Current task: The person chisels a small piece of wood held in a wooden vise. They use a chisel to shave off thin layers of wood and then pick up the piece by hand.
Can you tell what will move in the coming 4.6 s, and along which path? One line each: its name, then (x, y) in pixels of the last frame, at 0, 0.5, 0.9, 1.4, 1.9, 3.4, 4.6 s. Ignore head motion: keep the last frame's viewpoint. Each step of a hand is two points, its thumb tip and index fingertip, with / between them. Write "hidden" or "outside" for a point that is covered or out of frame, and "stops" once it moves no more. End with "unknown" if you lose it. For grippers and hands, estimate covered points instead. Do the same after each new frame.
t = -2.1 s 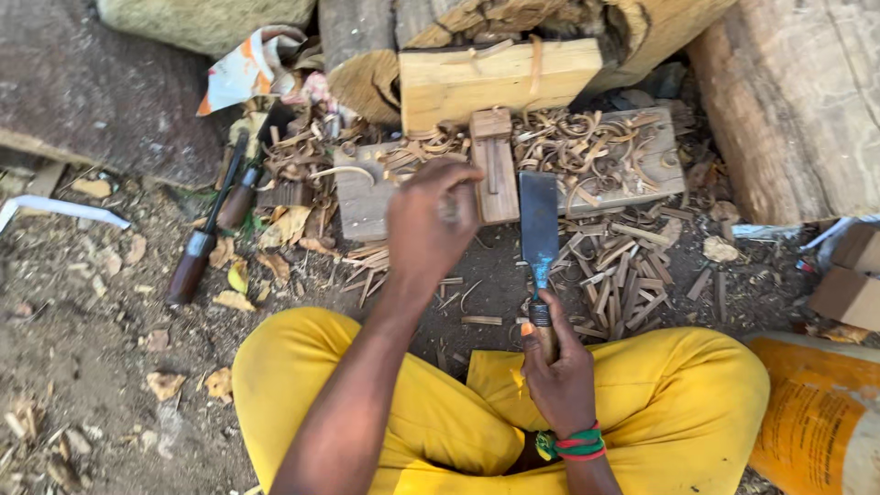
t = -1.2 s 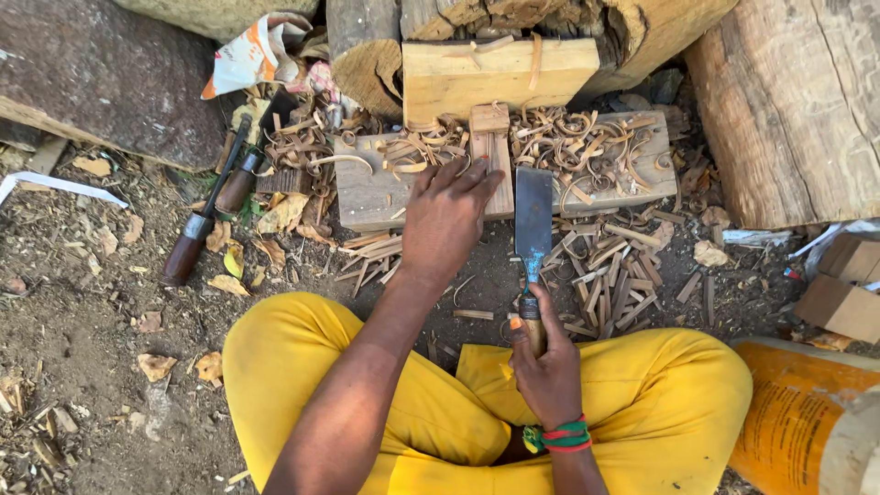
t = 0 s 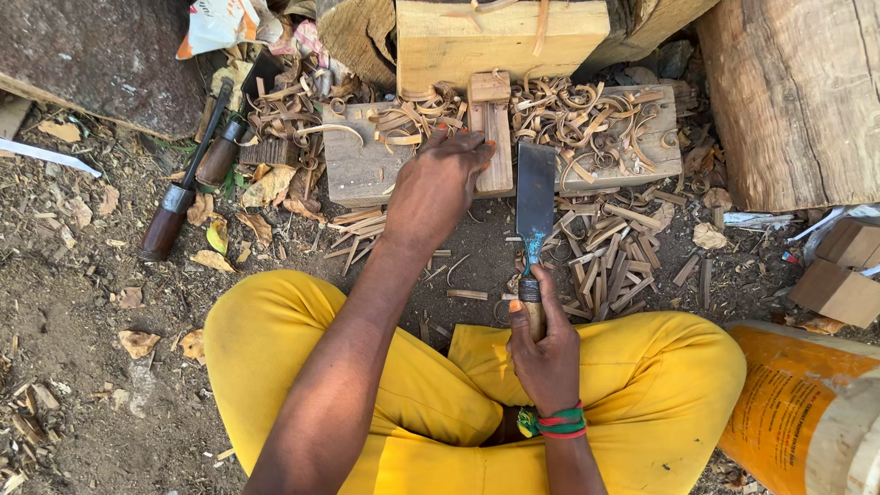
wide flat chisel with wooden handle: (532, 238) (540, 248) (526, 268) (509, 255) (509, 257) (509, 254) (516, 248)
left hand: (480, 166)/(490, 152) (481, 168)/(493, 150) (460, 170)/(493, 143) (458, 171)/(493, 142) (461, 172)/(495, 141) (461, 173)/(493, 142) (468, 157)/(493, 130)
right hand: (511, 305)/(532, 265) (525, 321)/(545, 284) (513, 337)/(532, 300) (502, 325)/(517, 288) (501, 327)/(517, 291) (502, 324)/(517, 289) (511, 306)/(524, 270)

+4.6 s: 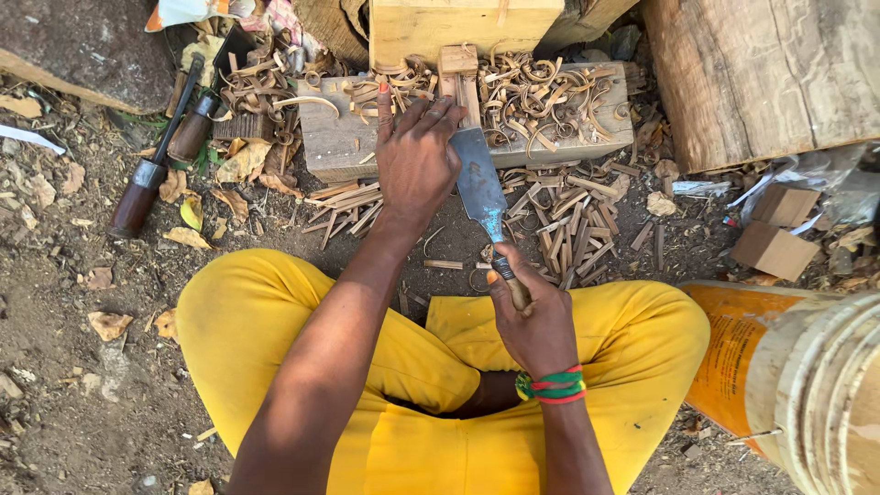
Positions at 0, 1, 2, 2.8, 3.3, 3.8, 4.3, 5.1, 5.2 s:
wide flat chisel with wooden handle: (490, 217) (483, 218) (523, 207) (497, 221) (489, 215) (471, 171) (513, 233) stops
left hand: (440, 136)/(463, 110) (486, 195)/(484, 170) (443, 124)/(462, 110) (441, 142)/(471, 114) (488, 201)/(481, 180) (472, 160)/(475, 143) (443, 144)/(460, 107) (461, 142)/(465, 120) (461, 144)/(465, 122)
right hand: (487, 272)/(498, 238) (481, 280)/(495, 238) (511, 273)/(531, 234) (494, 285)/(507, 250) (487, 279)/(502, 248) (462, 229)/(477, 185) (506, 298)/(520, 263) stops

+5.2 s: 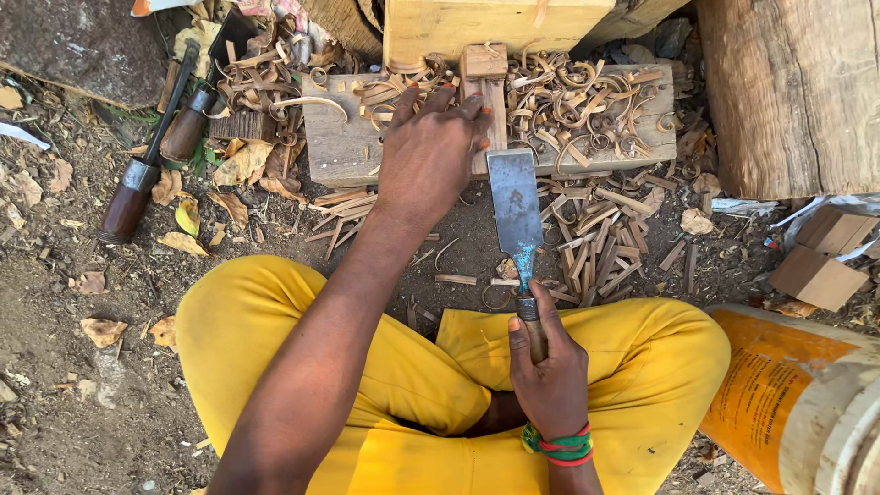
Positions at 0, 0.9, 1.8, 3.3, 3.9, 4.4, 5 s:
wide flat chisel with wooden handle: (523, 250) (519, 249) (514, 244) (539, 206) (527, 257) stops
left hand: (478, 148)/(484, 122) (470, 145)/(490, 126) (454, 144)/(490, 118) (475, 130)/(492, 85) (458, 145)/(485, 118) (466, 145)/(488, 121) (465, 142)/(493, 124)
right hand: (513, 320)/(533, 282) (508, 320)/(530, 281) (504, 314)/(526, 277) (518, 267)/(534, 228) (516, 326)/(535, 293) stops

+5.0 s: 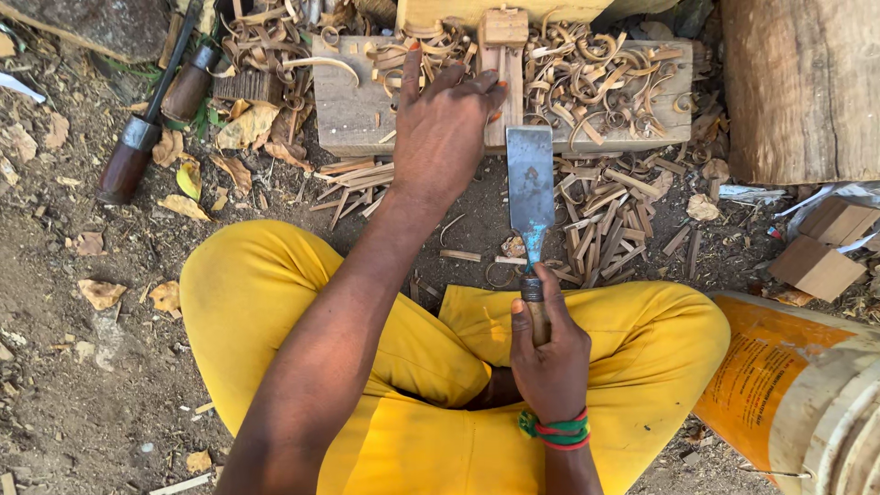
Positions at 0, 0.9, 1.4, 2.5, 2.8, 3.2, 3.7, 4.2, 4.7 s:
wide flat chisel with wooden handle: (532, 232) (527, 220) (524, 217) (506, 159) (566, 219) (543, 229) (526, 226) (526, 223) (519, 221)
left hand: (472, 114)/(502, 96) (465, 120)/(503, 88) (483, 116)/(502, 91) (498, 124)/(505, 79) (482, 128)/(507, 97) (473, 129)/(498, 103) (469, 126)/(502, 92) (482, 131)/(503, 90) (474, 118)/(502, 90)
right hand: (516, 301)/(537, 266) (516, 295)/(539, 257) (511, 289)/(528, 246) (492, 229)/(512, 185) (535, 272)/(550, 237) (522, 299)/(542, 265) (508, 297)/(528, 255) stops

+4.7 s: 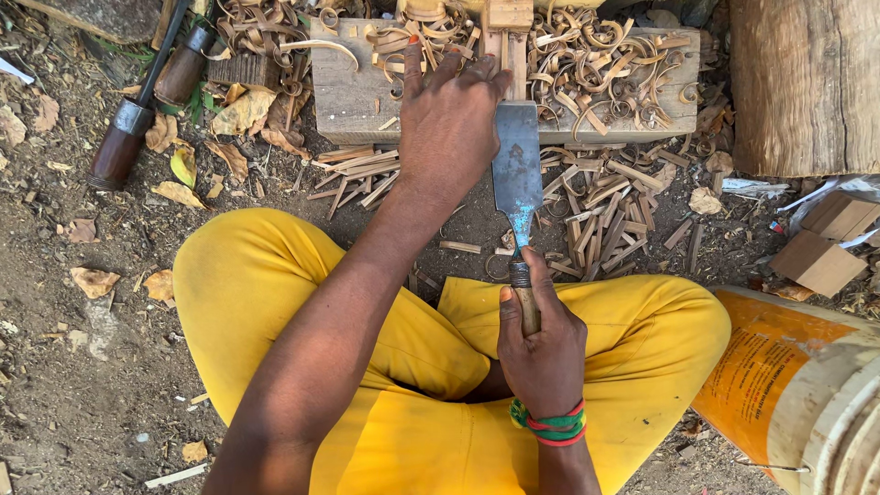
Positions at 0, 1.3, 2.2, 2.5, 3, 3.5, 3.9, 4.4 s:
wide flat chisel with wooden handle: (520, 213) (524, 205) (524, 186) (523, 185) (522, 218) (523, 212) (522, 209) (510, 211)
left hand: (474, 107)/(504, 78) (471, 106)/(498, 77) (463, 106)/(493, 60) (475, 102)/(505, 71) (470, 101)/(500, 56) (467, 97)/(499, 58) (471, 91)/(501, 52) (512, 170)/(510, 130)
right hand: (506, 289)/(527, 248) (514, 277)/(527, 243) (514, 251)/(530, 214) (515, 260)/(528, 226) (512, 291)/(528, 256) (515, 286)/(530, 251) (510, 284)/(525, 245) (498, 283)/(517, 249)

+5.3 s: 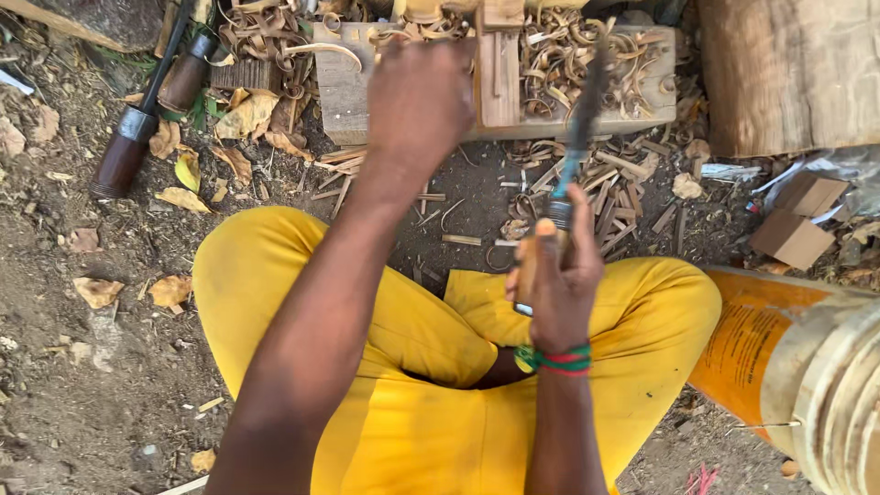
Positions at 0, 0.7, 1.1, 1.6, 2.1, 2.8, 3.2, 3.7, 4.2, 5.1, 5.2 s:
wide flat chisel with wooden handle: (567, 176) (537, 197) (518, 183) (515, 157) (547, 155) (531, 193) (527, 189) stops
left hand: (451, 75)/(468, 55) (478, 86)/(502, 63) (468, 90)/(500, 56) (488, 106)/(495, 104) (479, 86)/(497, 47) (483, 97)/(491, 72) (504, 68)/(516, 51) (470, 28)/(484, 31) (485, 64)/(508, 38) (480, 34)/(494, 33) (484, 40)/(494, 33)
right hand: (546, 221)/(565, 181) (527, 266)/(543, 230) (510, 253)/(520, 215) (499, 226)/(515, 181) (531, 215)/(541, 182) (519, 255)/(533, 222) (511, 256)/(528, 219) stops

